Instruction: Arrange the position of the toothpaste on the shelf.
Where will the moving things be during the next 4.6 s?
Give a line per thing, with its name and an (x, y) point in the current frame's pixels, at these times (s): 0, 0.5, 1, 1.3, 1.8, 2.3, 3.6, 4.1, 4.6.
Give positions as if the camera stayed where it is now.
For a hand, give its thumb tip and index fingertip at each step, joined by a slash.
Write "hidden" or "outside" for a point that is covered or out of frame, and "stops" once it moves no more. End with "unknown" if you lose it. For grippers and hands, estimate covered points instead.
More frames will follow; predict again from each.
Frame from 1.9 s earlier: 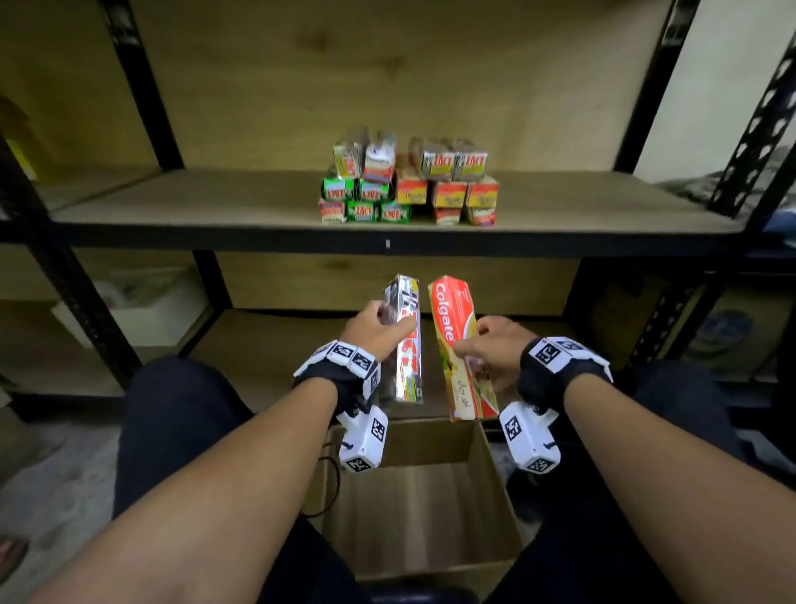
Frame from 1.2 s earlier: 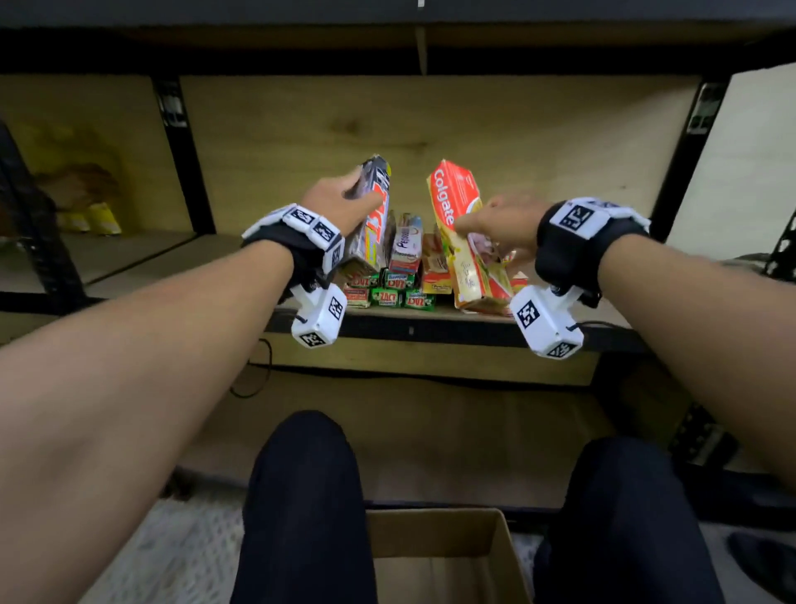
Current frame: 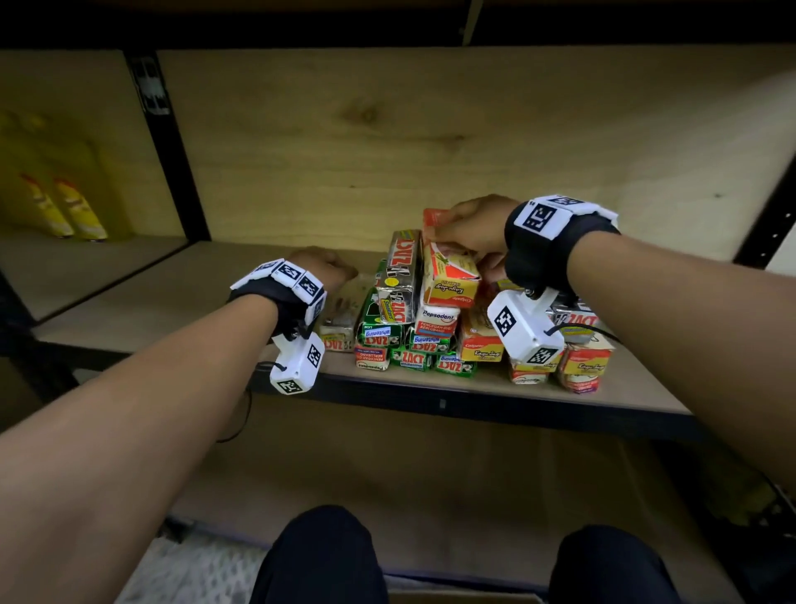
silver Zact toothpaste box: (345, 316) (333, 334) stops
red and yellow Colgate box: (448, 262) (445, 236) stops
silver Zact toothpaste box: (512, 291) (512, 291) (514, 300) (515, 307) (518, 285) (521, 261) (284, 293) (291, 320) (290, 316)
silver Zact toothpaste box: (576, 319) (576, 319) (571, 301) (575, 303) (607, 304) (614, 271) (348, 265) (341, 285) (335, 301)
left hand: (359, 269)/(351, 279) (454, 202)/(439, 219) (542, 254)/(530, 246) (542, 274)/(530, 269) unknown
right hand: (426, 229)/(439, 235) (537, 246)/(540, 238) (535, 291)/(564, 298) (544, 299)/(566, 300) (589, 299)/(603, 309) (607, 259)/(601, 256) (323, 244)/(340, 243) unknown

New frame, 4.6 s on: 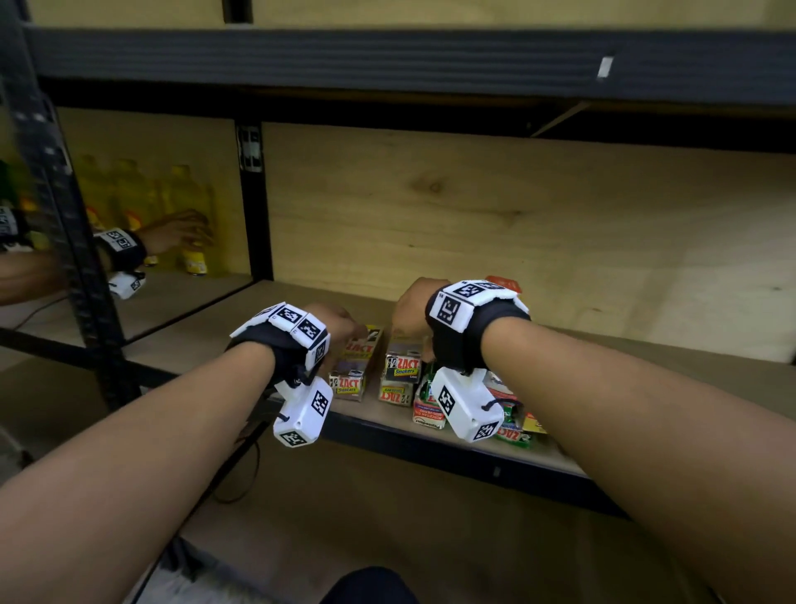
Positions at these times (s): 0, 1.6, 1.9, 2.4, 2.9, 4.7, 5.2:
silver Zact toothpaste box: (354, 364) hidden hidden (437, 344) (437, 344) hidden hidden
red and yellow Colgate box: hidden (569, 398) (576, 389) (588, 372) (602, 353) (373, 352) (379, 340)
red and yellow Colgate box: hidden (609, 404) (614, 399) (650, 406) (663, 380) (420, 339) (421, 334)
left hand: (369, 329)/(357, 332) (624, 353)/(589, 343) unknown
right hand: (399, 340)/(404, 328) (609, 407)/(629, 398) (638, 405)/(645, 399) (699, 408)/(690, 406) (711, 389)/(693, 367) (425, 312)/(433, 310) (555, 298)/(553, 311)

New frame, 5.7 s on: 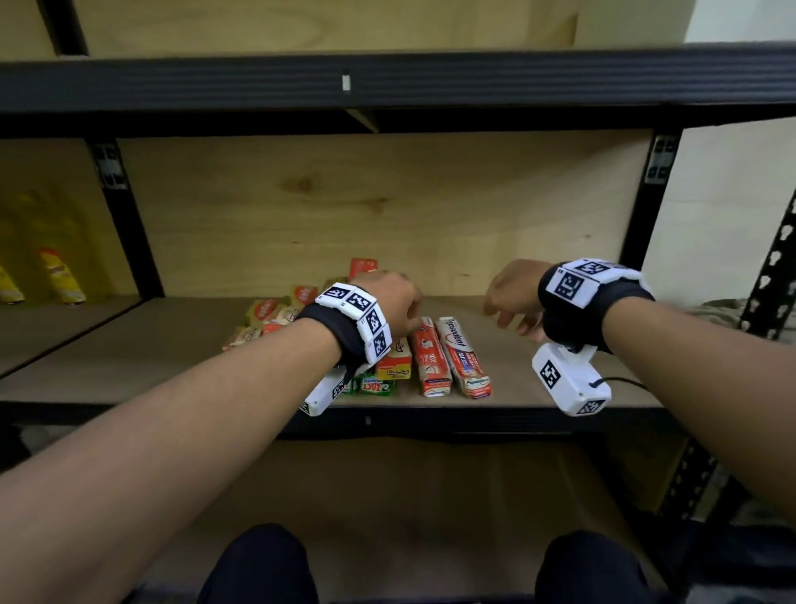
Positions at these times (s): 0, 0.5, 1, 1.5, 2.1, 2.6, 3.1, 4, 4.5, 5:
red and white Pepsodent box: (463, 356) (472, 354) (508, 341) (521, 333) (572, 328) stops
red and white Pepsodent box: (429, 357) (436, 362) (440, 365) (443, 368) (486, 337) (501, 327) (517, 331) (522, 356) (507, 364) (502, 359)
left hand: (422, 319)/(406, 319) (422, 344)/(419, 336) unknown
right hand: (487, 308)/(496, 317) (452, 374)/(456, 345) (517, 369)/(496, 351) (549, 356)/(532, 344) (576, 366)/(561, 346) (525, 365)/(525, 333) (546, 288)/(541, 253) (558, 363)/(566, 355) (542, 369)/(541, 351) (544, 360)/(531, 344)

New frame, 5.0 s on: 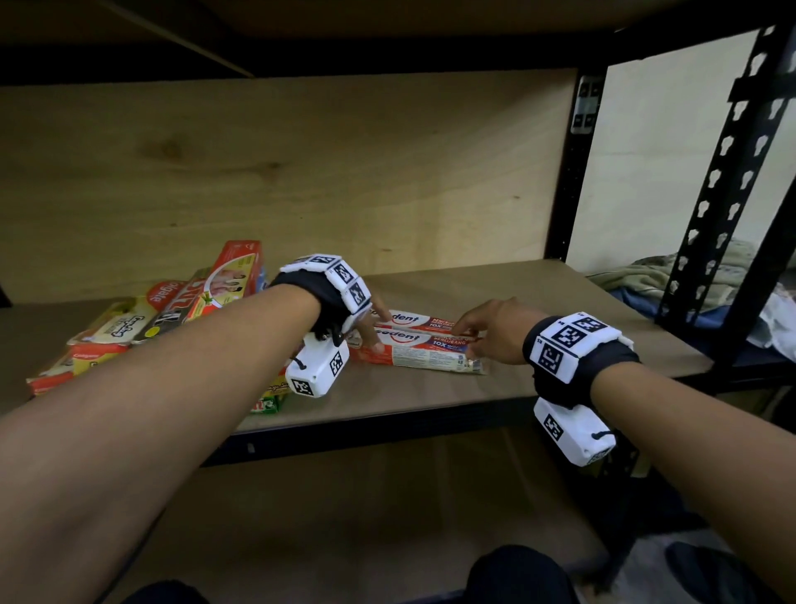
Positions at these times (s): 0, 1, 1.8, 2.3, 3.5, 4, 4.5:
red and yellow Colgate box: (229, 279) (229, 279) (229, 279) (229, 279) (333, 323) (357, 356) (359, 358)
red and white Pepsodent box: (423, 324) (465, 312) (454, 311) stops
red and white Pepsodent box: (417, 350) (466, 334) (430, 346) stops
white and blue Pepsodent box: (223, 348) (223, 348) (223, 348) (223, 348) (230, 330) (246, 320) (258, 312)
left hand: (384, 348)/(395, 324) (425, 332)/(420, 326) (353, 305)/(338, 308) (185, 273)/(178, 263) (253, 299)/(230, 286) (256, 334)/(211, 322) (266, 316)/(244, 303)
right hand: (463, 347)/(450, 328) (514, 320)/(497, 310) (451, 310)/(454, 308) (286, 296)/(319, 289) (308, 331)/(345, 323) (338, 355)/(374, 340) (345, 363)/(375, 354)

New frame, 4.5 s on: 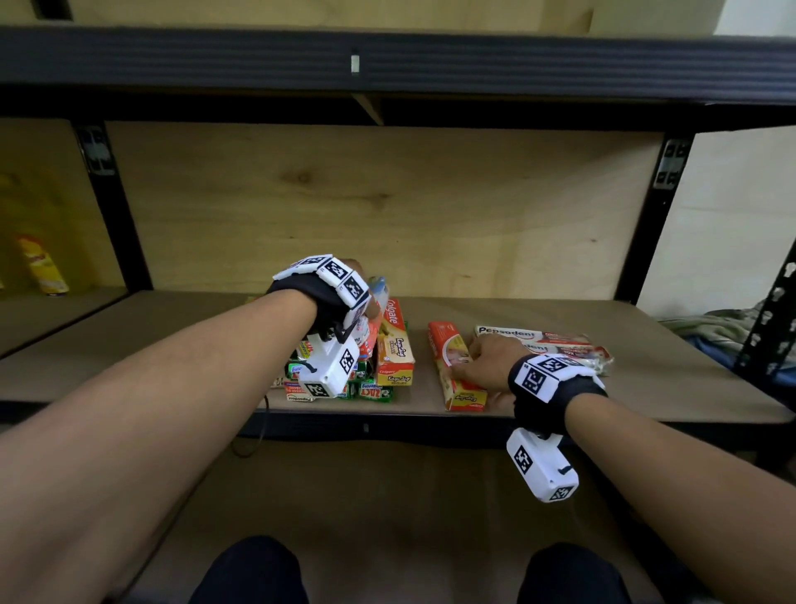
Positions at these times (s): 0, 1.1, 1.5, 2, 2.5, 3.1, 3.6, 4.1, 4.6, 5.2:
red and yellow Colgate box: (456, 366) (463, 385) stops
red and white Pepsodent box: (529, 336) (529, 336) (529, 336) (529, 336) (529, 336) (529, 336) (529, 336) (529, 336) (524, 339) (511, 338)
white and blue Pepsodent box: (369, 318) (418, 275) (434, 271) (462, 291) (476, 316) (514, 320) (555, 358) (554, 376) (549, 376) (547, 376)
left hand: (379, 321)/(359, 308) (420, 273)/(421, 276) (422, 247)/(405, 249) (451, 278)/(428, 258) (478, 297)/(471, 265) (488, 360)/(485, 321) (519, 365)/(534, 338) (527, 366)/(528, 360) stops
right hand: (448, 368)/(469, 365) (429, 311)/(431, 306) (489, 301)/(465, 311) (484, 325)/(475, 330) (491, 257)/(494, 233) (557, 299)/(552, 278) (605, 375)/(609, 350) (608, 383)/(595, 370) (548, 340)/(524, 326) (553, 349)/(517, 335)

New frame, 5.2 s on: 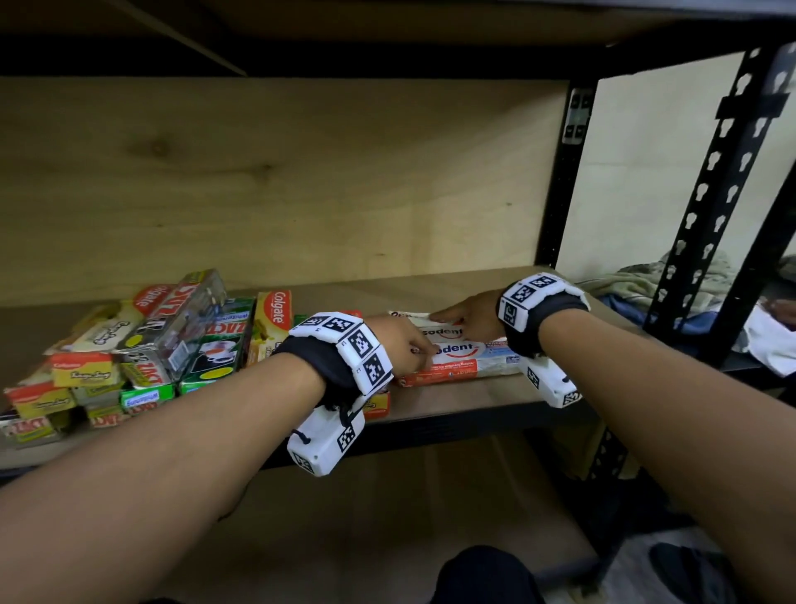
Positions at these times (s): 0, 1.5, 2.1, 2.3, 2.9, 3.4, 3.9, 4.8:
red and yellow Colgate box: (47, 386) (47, 386) (35, 369) (10, 374) outside outside outside hidden
red and yellow Colgate box: (107, 338) (107, 338) (107, 338) (105, 352) (119, 341) (134, 319) (256, 311) (250, 339)
silver Zact toothpaste box: (174, 328) (174, 328) (174, 328) (174, 328) (196, 333) (291, 295) (360, 352) (324, 353)
left hand: (432, 355)/(440, 346) (0, 377)/(2, 364) (44, 420)/(39, 380) (52, 399)/(42, 339) (112, 327)/(103, 310) (150, 313)/(121, 306) (256, 306)/(255, 273) (137, 366)/(144, 353)
right hand: (467, 329)/(430, 316) (1, 373)/(17, 339) outside/(26, 345) (46, 318)/(73, 321) (162, 320)/(173, 313) (283, 284)/(275, 273) (343, 333)/(341, 320) (222, 306)/(227, 301)

